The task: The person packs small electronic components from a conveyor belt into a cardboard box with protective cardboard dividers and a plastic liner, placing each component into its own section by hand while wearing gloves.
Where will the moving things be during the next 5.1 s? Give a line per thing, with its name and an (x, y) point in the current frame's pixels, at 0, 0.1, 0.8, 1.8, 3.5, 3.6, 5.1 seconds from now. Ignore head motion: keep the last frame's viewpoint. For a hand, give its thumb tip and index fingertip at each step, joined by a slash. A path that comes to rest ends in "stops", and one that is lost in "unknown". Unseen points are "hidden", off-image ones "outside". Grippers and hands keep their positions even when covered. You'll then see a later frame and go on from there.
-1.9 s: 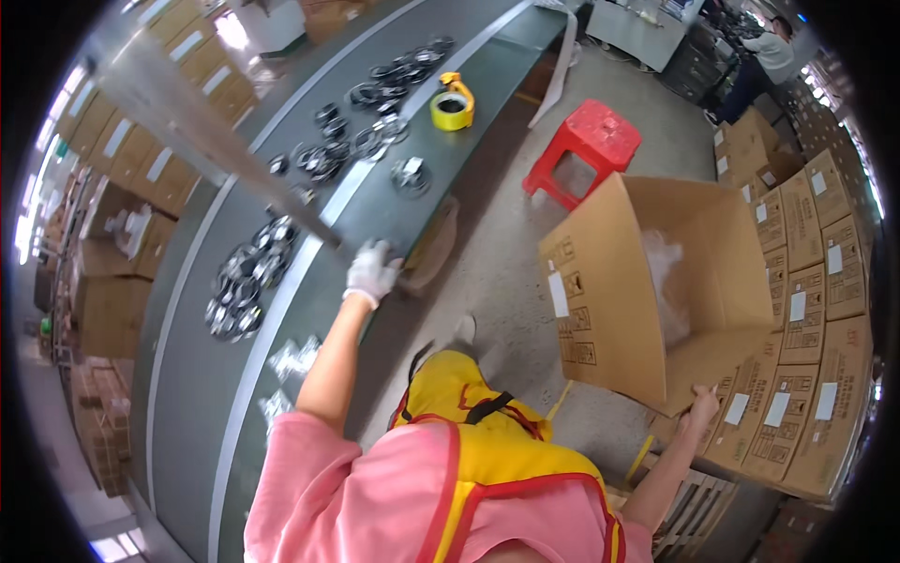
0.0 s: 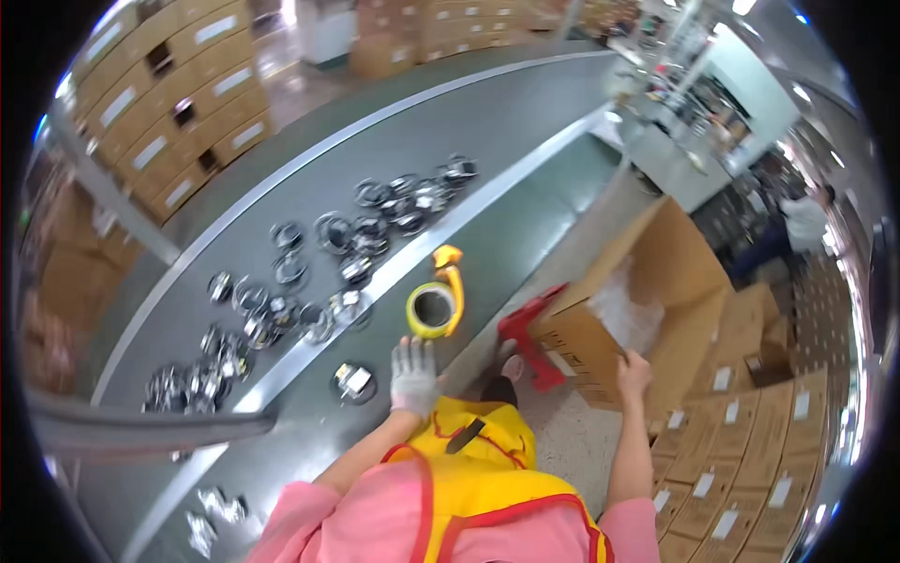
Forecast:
open cardboard box: (636, 307) (635, 313) (644, 317) (559, 391) stops
clear plastic liner bag: (623, 310) (624, 312) (628, 308) (527, 384) (536, 418) (534, 421) (545, 468)
left hand: (443, 377)/(426, 342) (443, 377)/(426, 344) (445, 371)/(430, 337) (425, 364)/(429, 345) (455, 338)/(458, 334) (440, 332)/(439, 329) (423, 506)/(446, 508)
right hand: (620, 355)/(624, 350) (621, 358)/(625, 355) (627, 346)/(630, 348) (523, 392)/(522, 381) (533, 507)/(535, 492) (547, 503)/(549, 490) (608, 560)/(607, 554)

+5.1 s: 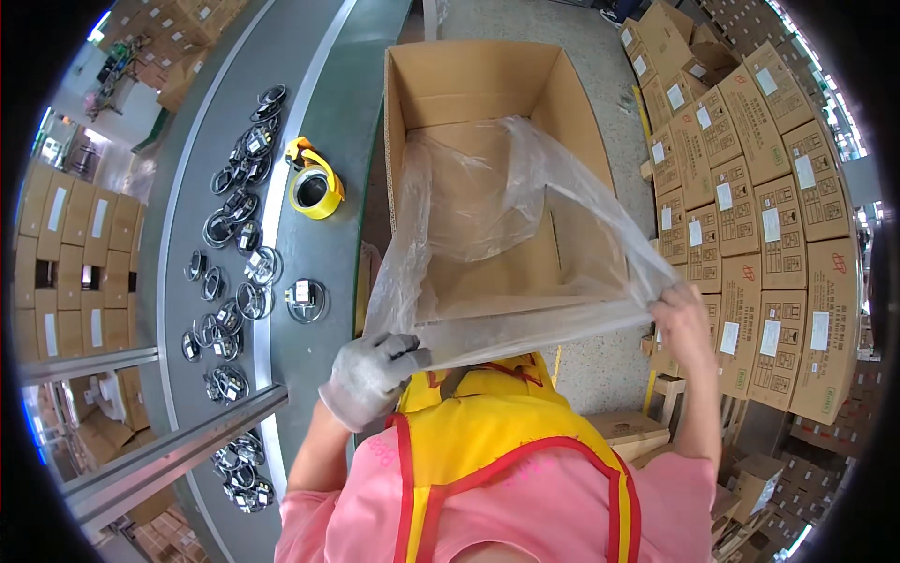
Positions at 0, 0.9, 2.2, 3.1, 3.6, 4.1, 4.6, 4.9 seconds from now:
clear plastic liner bag: (506, 253) (486, 205) (480, 168) (470, 179) stops
left hand: (409, 370)/(427, 356) (412, 235)/(409, 226) (366, 178)/(371, 179) (380, 300)/(387, 290) (495, 357)/(499, 350) (536, 431)/(537, 425) (532, 434)/(531, 429) (540, 443)/(538, 437)
right hand: (661, 315)/(655, 309) (526, 184)/(522, 177) (595, 192)/(584, 198) (563, 346)/(574, 338) (556, 504)/(558, 506) (569, 548)/(572, 558) (576, 540)/(576, 549) (569, 557)/(565, 559)

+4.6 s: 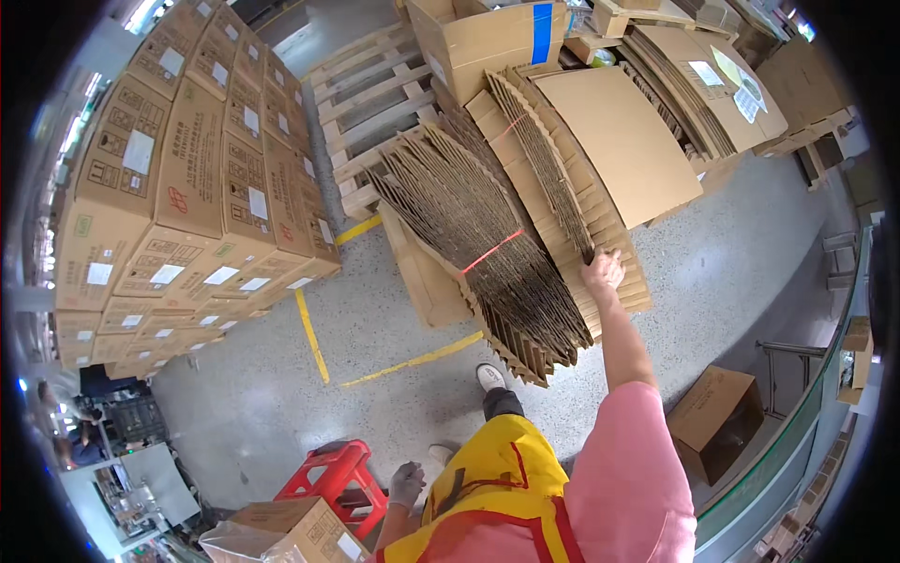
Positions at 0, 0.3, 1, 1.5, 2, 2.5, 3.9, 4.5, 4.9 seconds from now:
cardboard grid divider: (555, 172) (572, 224) (337, 386) (231, 560) outside outside outside stops
left hand: (420, 472)/(419, 467) (428, 455)/(428, 450) (359, 445)/(350, 411) outside/(242, 540) outside outside outside outside outside
right hand: (582, 269)/(602, 248) (603, 300)/(612, 295) (484, 479)/(478, 465) (354, 540)/(308, 526) (285, 550)/(281, 519) (249, 557)/(261, 550) (292, 548)/(282, 550) (269, 556)/(261, 552) outside

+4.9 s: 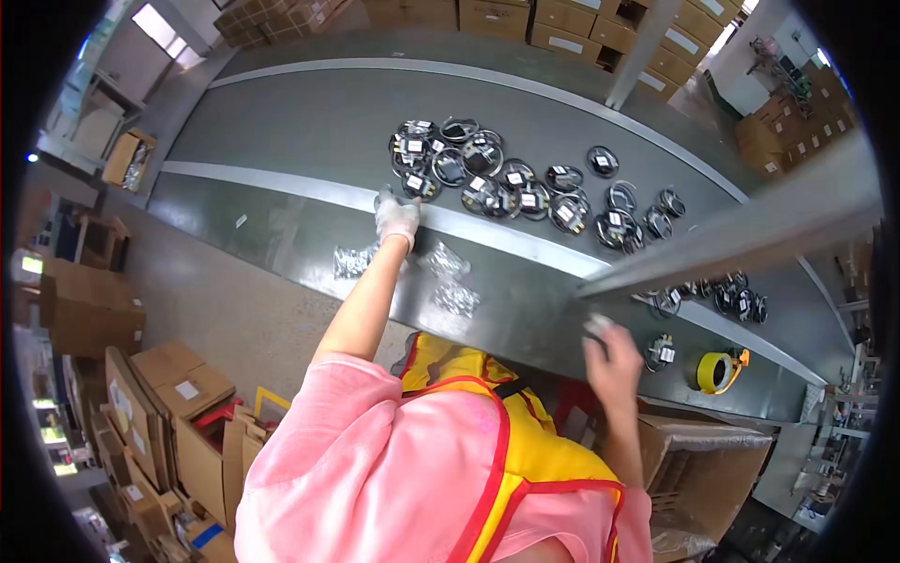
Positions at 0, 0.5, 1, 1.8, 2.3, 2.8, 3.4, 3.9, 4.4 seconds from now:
bunch of coiled black components: hidden (425, 129) (374, 166) (424, 146) (392, 142) (372, 159) (392, 187) (352, 117) (348, 105)
bunch of coiled black components: hidden hidden hidden (450, 170) (455, 154) (461, 148) (432, 196) (436, 152) (495, 112)
black component with coiled wire: hidden (407, 113) (407, 113) (407, 113) (407, 113) (407, 113) (397, 141) hidden hidden
left hand: (420, 201)/(392, 186) (405, 131)/(401, 124) (362, 162)/(363, 159) (416, 156)/(420, 134) (371, 166)/(385, 156) (374, 178)/(372, 170) (375, 207)/(377, 197) (358, 135)/(351, 131) (362, 120)/(358, 113)
right hand: (597, 342)/(603, 321) (499, 188)/(499, 164) (494, 122)/(503, 107) (448, 188)/(455, 159) (458, 181)/(454, 169) (466, 180)/(460, 164) (456, 218)/(447, 203) (438, 165)/(442, 171) (493, 120)/(499, 125)

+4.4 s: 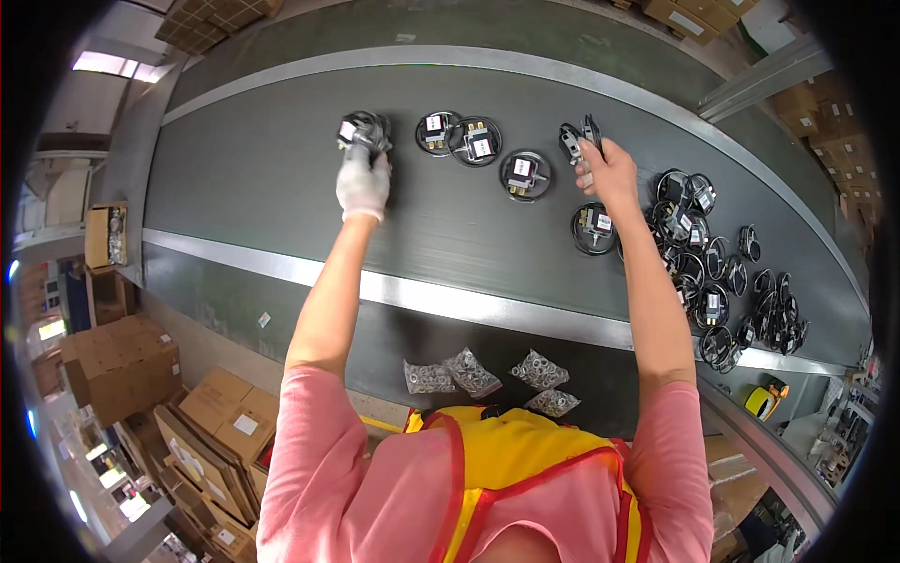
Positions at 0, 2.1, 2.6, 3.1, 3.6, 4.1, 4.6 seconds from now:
bunch of coiled black components: (361, 134) (419, 205) (444, 251) (439, 237) (595, 384) (712, 513) (727, 445)
bunch of coiled black components: (581, 141) (702, 261) (649, 261) (595, 226) (699, 496) (714, 489) (710, 482)
left hand: (387, 153)/(379, 142) (434, 240)/(424, 222) (436, 275)/(449, 265) (440, 258)/(454, 251) (577, 398)/(582, 387) (692, 526)/(702, 520) (720, 454)/(726, 446)
right hand: (580, 156)/(586, 160) (682, 264)/(684, 263) (631, 271)/(628, 266) (566, 258)/(581, 248) (678, 505)/(694, 496) (713, 484)/(713, 485) (711, 476)/(709, 479)

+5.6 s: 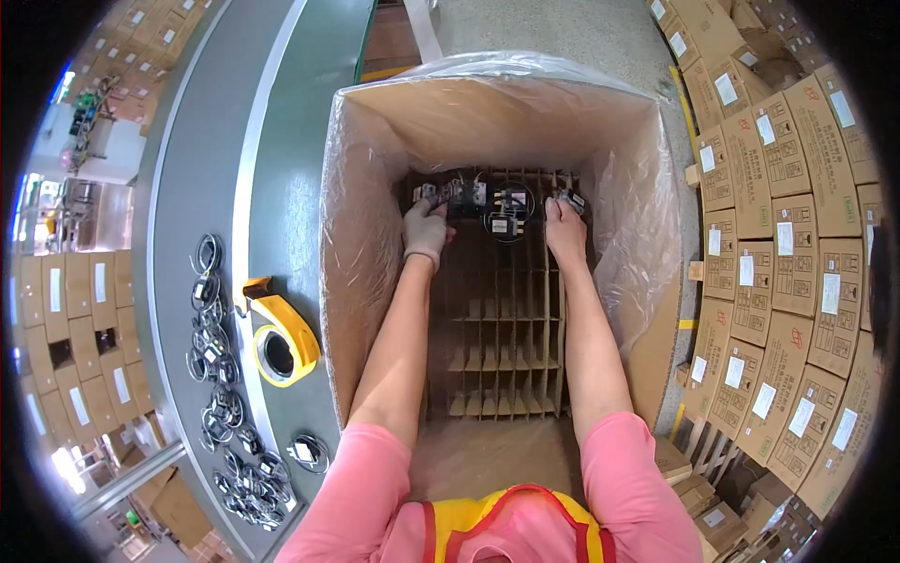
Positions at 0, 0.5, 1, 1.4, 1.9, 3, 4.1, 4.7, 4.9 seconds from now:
bunch of coiled black components: (450, 196) (445, 194) (448, 192) (449, 192) (460, 190) (463, 185) (463, 181) (476, 185) (468, 186)
left hand: (426, 206)/(426, 198) (437, 212)/(421, 198) (440, 213)/(428, 193) (433, 206)/(421, 192) (449, 210)/(433, 185) (465, 204)/(457, 199) (461, 197)/(445, 193) (474, 197)/(458, 190) (459, 200)/(444, 192)
right hand: (546, 201)/(560, 197) (527, 212)/(540, 189) (536, 206)/(549, 186) (542, 201)/(550, 189) (570, 204)/(570, 198) (567, 201)/(577, 194) (555, 208)/(566, 183) (546, 195)/(565, 184) (544, 201)/(567, 173)

